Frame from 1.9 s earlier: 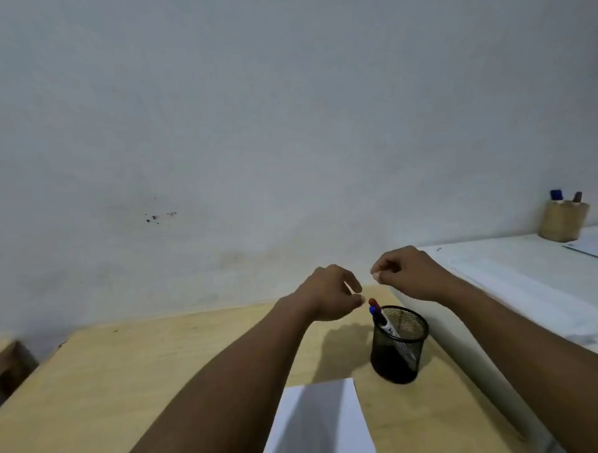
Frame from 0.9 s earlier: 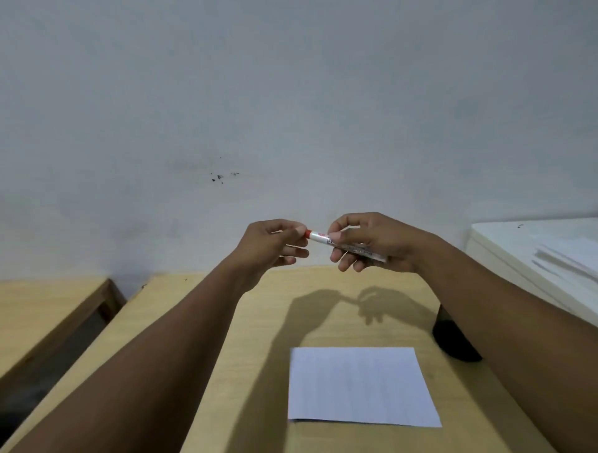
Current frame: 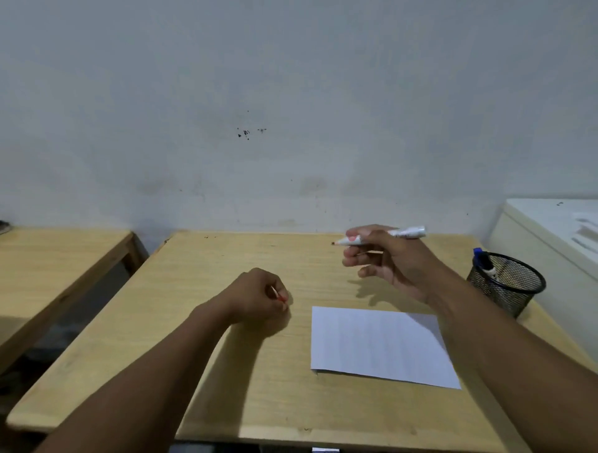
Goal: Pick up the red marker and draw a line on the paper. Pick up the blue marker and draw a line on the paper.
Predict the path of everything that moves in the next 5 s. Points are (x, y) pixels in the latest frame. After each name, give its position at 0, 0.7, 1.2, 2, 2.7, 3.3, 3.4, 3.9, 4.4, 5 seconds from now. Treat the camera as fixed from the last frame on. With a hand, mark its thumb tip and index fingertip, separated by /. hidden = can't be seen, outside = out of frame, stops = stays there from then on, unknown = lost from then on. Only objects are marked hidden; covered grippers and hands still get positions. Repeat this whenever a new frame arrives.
red marker: (379, 237) (351, 290) (349, 292) (369, 267) (489, 224) (487, 253) (494, 271) stops
blue marker: (489, 273) (489, 273) (489, 273) (489, 273) (489, 273) (489, 273) (489, 272) (492, 271) (361, 206) (362, 233)
red marker cap: (282, 300) (287, 310) hidden hidden (433, 227) (477, 240) (484, 242) (483, 247) stops
blue marker cap: (478, 253) (478, 253) (478, 253) (478, 253) (478, 253) (478, 253) (478, 252) (475, 248) (340, 193) (272, 254)
left hand: (281, 306)/(285, 305) (310, 342)/(300, 301) (322, 341)/(301, 300) (297, 315)/(291, 309) (425, 224)/(432, 231) (480, 229)/(478, 231) (492, 245)/(487, 243) (472, 233)/(463, 227) (341, 180)/(335, 195) (268, 239)/(266, 269)
right hand: (356, 238)/(348, 238) (321, 291)/(328, 301) (318, 294)/(327, 304) (336, 265)/(341, 269) (460, 217)/(455, 224) (549, 230)/(552, 252) (533, 237)/(537, 252) (511, 218)/(509, 227) (358, 217)/(355, 219) (348, 227)/(362, 235)

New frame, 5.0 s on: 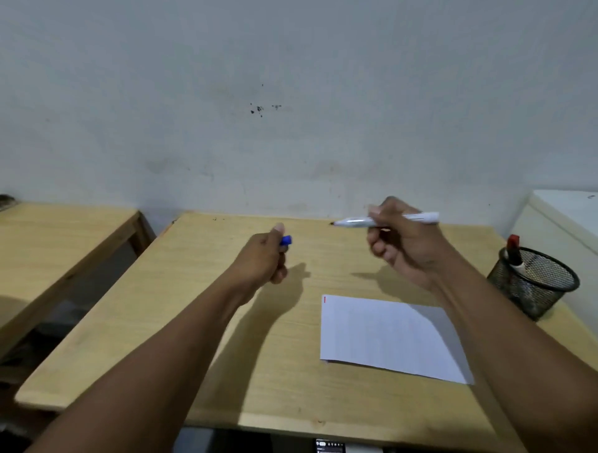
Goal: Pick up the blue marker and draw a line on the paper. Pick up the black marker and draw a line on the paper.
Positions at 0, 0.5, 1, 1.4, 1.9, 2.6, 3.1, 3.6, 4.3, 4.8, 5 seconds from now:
red marker: (520, 269) (520, 269) (520, 269) (520, 269) (520, 269) (520, 269) (518, 255) (517, 239) (362, 197) (549, 227) (542, 267)
blue marker: (385, 220) (382, 274) (367, 287) (375, 278) (487, 203) (532, 204) (518, 263) stops
red marker cap: (513, 242) (513, 242) (513, 242) (513, 242) (513, 242) (513, 242) hidden hidden hidden (542, 186) (525, 234)
blue marker cap: (286, 240) (296, 294) (296, 292) (297, 291) (399, 201) (484, 192) (508, 241) stops
black marker cap: (515, 257) (515, 257) (515, 257) (515, 257) (515, 257) (515, 257) (515, 257) (515, 257) (515, 257) (515, 257) (485, 233)
left hand: (282, 224)/(279, 255) (317, 302)/(294, 293) (335, 326)/(303, 287) (328, 317)/(302, 292) (400, 192)/(400, 205) (491, 186)/(484, 197) (541, 258)/(516, 233) (508, 199)/(490, 197) (350, 171)/(339, 182) (528, 254)/(504, 244) (522, 263)/(515, 257)
right hand: (368, 213)/(384, 223) (347, 272)/(353, 278) (333, 289)/(343, 298) (340, 279)/(348, 287) (465, 198)/(456, 199) (586, 176)/(566, 217) (575, 224)/(575, 237) (537, 184)/(533, 195) (361, 195)/(367, 201) (530, 234)/(546, 222) (536, 248)/(537, 230)

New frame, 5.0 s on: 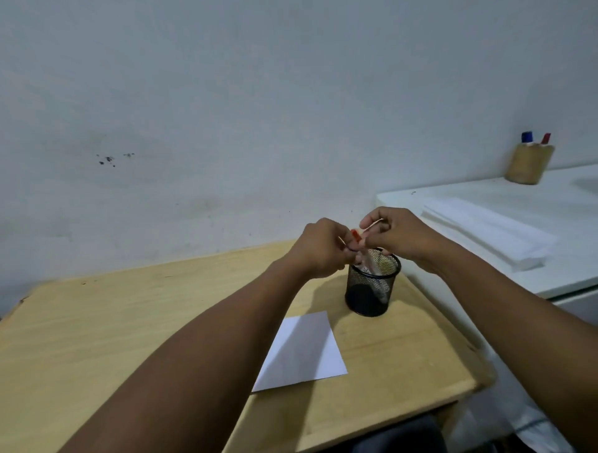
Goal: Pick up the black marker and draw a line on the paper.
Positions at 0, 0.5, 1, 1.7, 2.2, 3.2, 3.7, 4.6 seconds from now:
black marker: (366, 269) (276, 213) (203, 237) (255, 271) (258, 306) (277, 260) (329, 215) (348, 233)
red marker cap: (356, 235) (349, 251) stops
black marker cap: (327, 242) (256, 204) (167, 232) (179, 340) (183, 325) (192, 295) (273, 222) (319, 220)
left hand: (359, 259)/(354, 255) (253, 190)/(250, 206) (154, 222)/(165, 239) (190, 345)/(185, 347) (221, 360)/(195, 333) (188, 295)/(190, 298) (269, 218)/(275, 225) (313, 217)/(314, 222)
right hand: (367, 244)/(363, 231) (278, 214)/(282, 216) (203, 241)/(207, 238) (227, 266)/(228, 269) (222, 312)/(228, 317) (241, 261)/(244, 260) (306, 214)/(299, 220) (371, 209)/(378, 215)

